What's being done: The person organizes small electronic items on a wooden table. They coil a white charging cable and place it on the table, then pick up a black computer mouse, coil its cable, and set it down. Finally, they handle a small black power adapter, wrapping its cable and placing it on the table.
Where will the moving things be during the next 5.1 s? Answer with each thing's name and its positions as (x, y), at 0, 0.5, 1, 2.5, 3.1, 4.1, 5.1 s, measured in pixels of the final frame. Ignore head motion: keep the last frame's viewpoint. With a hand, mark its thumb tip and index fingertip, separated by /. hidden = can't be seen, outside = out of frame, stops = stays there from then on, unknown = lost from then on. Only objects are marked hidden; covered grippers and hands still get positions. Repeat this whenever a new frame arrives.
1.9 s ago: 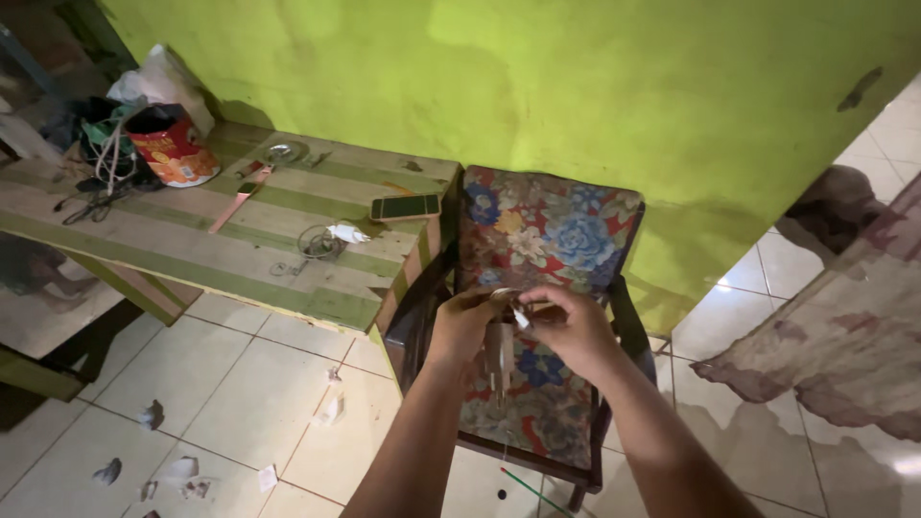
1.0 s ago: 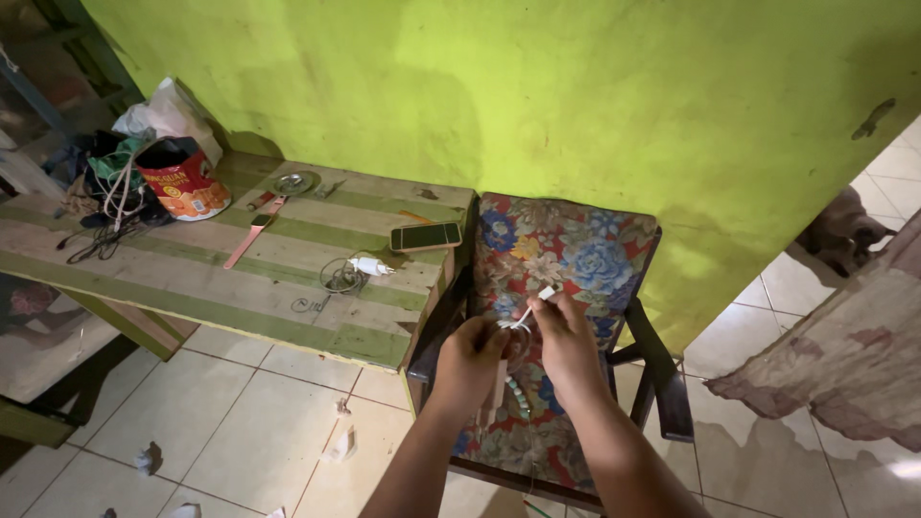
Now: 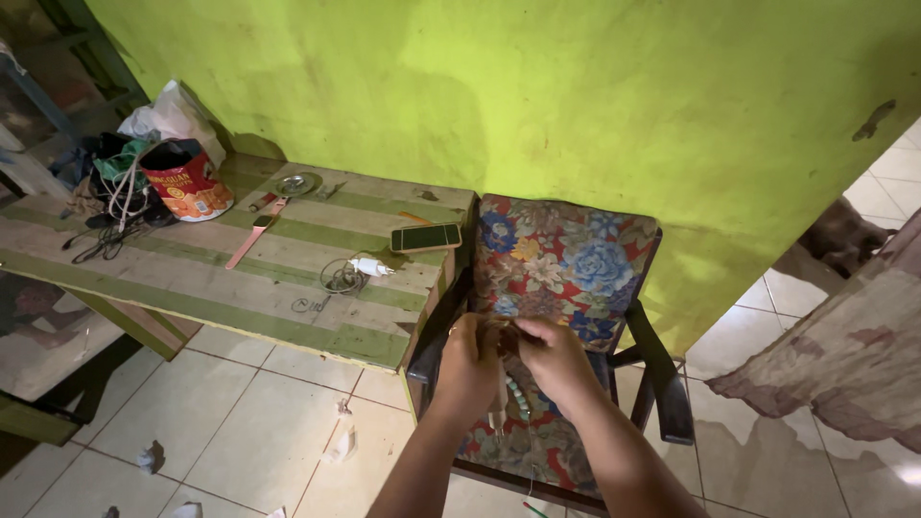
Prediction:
white charger with coiled white cable: (501, 371) (501, 362) (505, 355) (505, 336) (506, 382) (519, 384) (480, 349)
left hand: (492, 331)/(489, 327) (493, 332)/(494, 326) (498, 328)/(493, 317) (494, 324)/(487, 310) (509, 333)/(513, 322) (500, 320)/(512, 325) (498, 297)/(481, 295)
right hand: (517, 343)/(509, 321) (518, 343)/(509, 331) (522, 333)/(518, 318) (514, 334)/(522, 326) (520, 335)/(525, 336) (519, 332)/(524, 331) (511, 312)/(507, 312)

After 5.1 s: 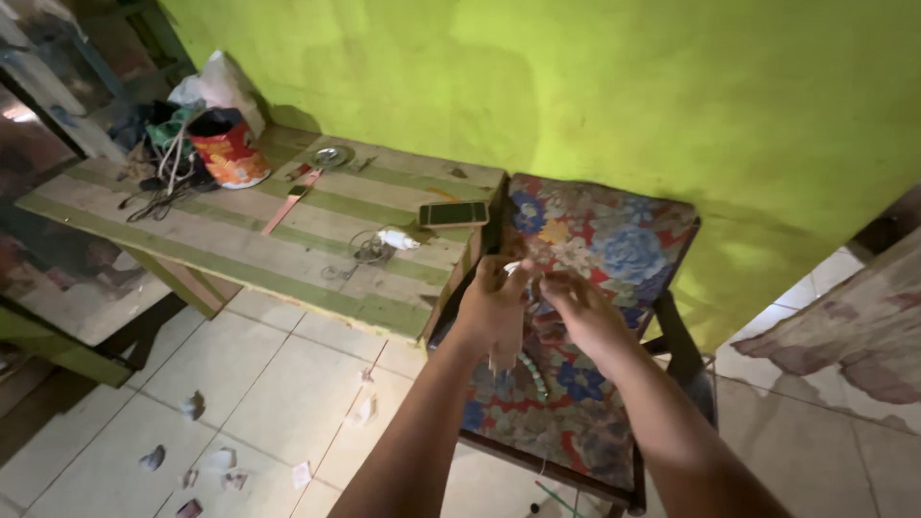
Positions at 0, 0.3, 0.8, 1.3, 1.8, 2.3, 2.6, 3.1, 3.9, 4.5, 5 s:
white charger with coiled white cable: (508, 314) (464, 297) (433, 292) (440, 279) (456, 244) (444, 258) (404, 238) (366, 222) (377, 276) hidden hidden
black wired computer mouse: (204, 181) (204, 181) (204, 181) (204, 181) (204, 181) (204, 181) (204, 181) (204, 181) (204, 181) (204, 169) (230, 168)
left hand: (531, 262)/(513, 260) (476, 253)/(458, 249) (423, 270)/(418, 265) (422, 280)/(424, 276) (441, 231)/(450, 236) (430, 242)/(434, 251) (393, 231)/(396, 239) (351, 212)/(351, 221) (168, 171)/(153, 165) (212, 168)/(188, 151) (222, 155)/(216, 159)
right hand: (543, 278)/(538, 279) (487, 275)/(476, 267) (450, 271)/(443, 268) (449, 260)/(443, 265) (465, 227)/(461, 234) (447, 243)/(444, 251) (414, 231)/(413, 242) (386, 226)/(388, 227) (362, 250)/(358, 245) (351, 252)/(354, 246) (340, 246)/(346, 240)

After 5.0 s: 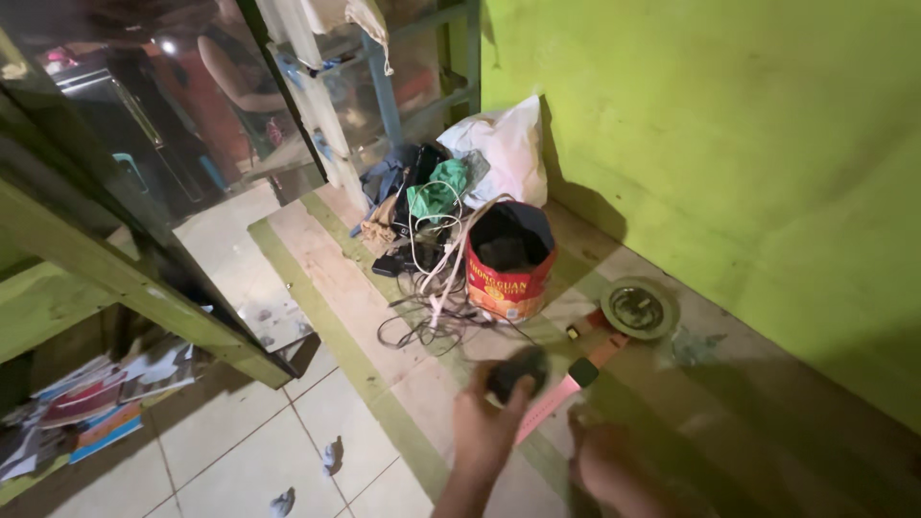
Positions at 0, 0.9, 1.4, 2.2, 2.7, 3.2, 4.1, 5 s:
black wired computer mouse: (517, 374) outside outside outside hidden hidden hidden hidden
left hand: (528, 382)/(508, 369) (720, 440)/(703, 388) (846, 500)/(836, 490) outside unknown
right hand: (578, 448)/(584, 432) (802, 445)/(777, 466) outside outside unknown

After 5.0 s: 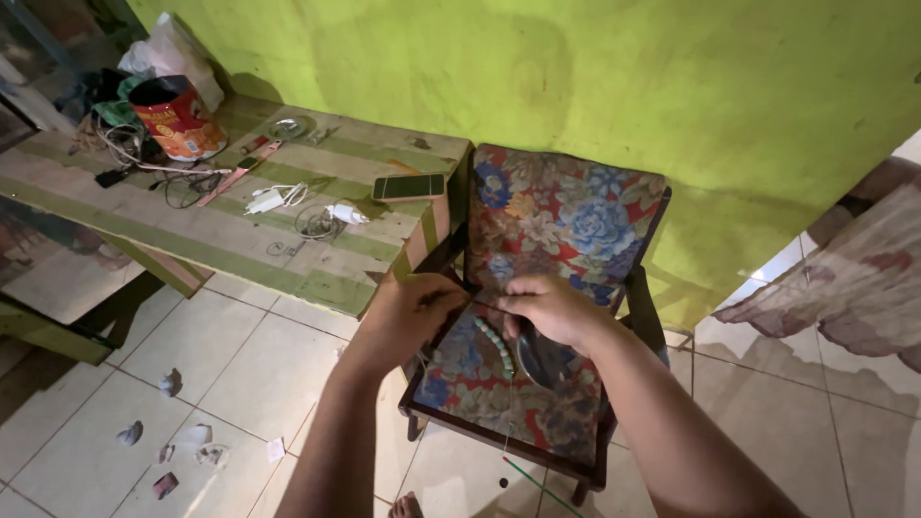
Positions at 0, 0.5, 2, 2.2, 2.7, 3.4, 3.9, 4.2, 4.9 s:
black wired computer mouse: (544, 354) (573, 366) (538, 318) (511, 328) (461, 337) (497, 352) (535, 334) (550, 361) (538, 295)
left hand: (456, 304)/(459, 297) (403, 275)/(418, 279) (516, 323)/(498, 316) (526, 339)/(510, 313) (479, 336)/(468, 321) (506, 314)/(512, 310) (535, 345)/(524, 300) (491, 316)/(504, 284) (511, 337)/(523, 350)
right hand: (497, 300)/(503, 320) (525, 305)/(524, 321) (531, 290)/(524, 297) (525, 298)/(521, 305) (591, 271)/(584, 288) (524, 296)/(512, 301) (536, 298)/(519, 297) (530, 290)/(519, 308) (587, 244)/(571, 236)

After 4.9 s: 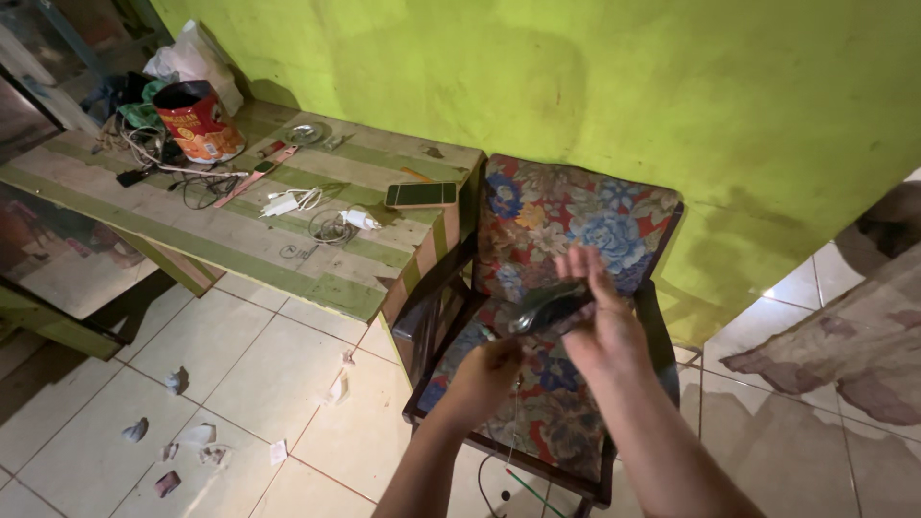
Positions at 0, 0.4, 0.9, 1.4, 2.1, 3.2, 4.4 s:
black wired computer mouse: (551, 309) (574, 300) (570, 399) (535, 315) (530, 334) (541, 332) (545, 352)
left hand: (523, 351)/(534, 365) (456, 318)/(464, 346) (434, 292)/(441, 309) (517, 367)/(512, 371) (509, 354)/(508, 354) (511, 353)/(514, 356) (518, 368)/(521, 371)
right hand: (602, 260)/(585, 251) (612, 277)/(595, 280) (540, 308)/(552, 352) (586, 277)/(566, 285) (597, 252)/(554, 288) (564, 277)/(557, 279) (561, 283)/(557, 291)

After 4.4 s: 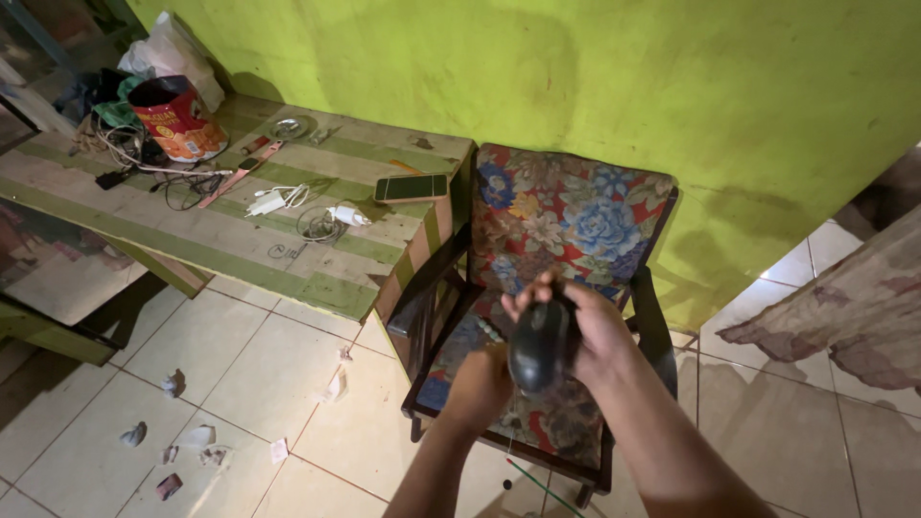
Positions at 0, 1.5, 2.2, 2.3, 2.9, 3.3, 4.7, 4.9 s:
black wired computer mouse: (541, 345) (539, 354) (516, 336) (521, 310) (520, 337) (523, 370) (512, 385) (499, 395)
left hand: (515, 361)/(519, 363) (521, 353)/(525, 345) (512, 329)/(498, 325) (503, 323)/(489, 324) (505, 313)/(497, 311) (504, 304)/(496, 273) (487, 314)/(487, 313) (475, 314)/(475, 313)
right hand: (556, 273)/(553, 283) (542, 266)/(547, 297) (525, 285)/(511, 299) (536, 276)/(517, 286) (510, 303)/(509, 337) (517, 316)/(510, 327) (488, 324)/(483, 340) (482, 327)/(474, 328)

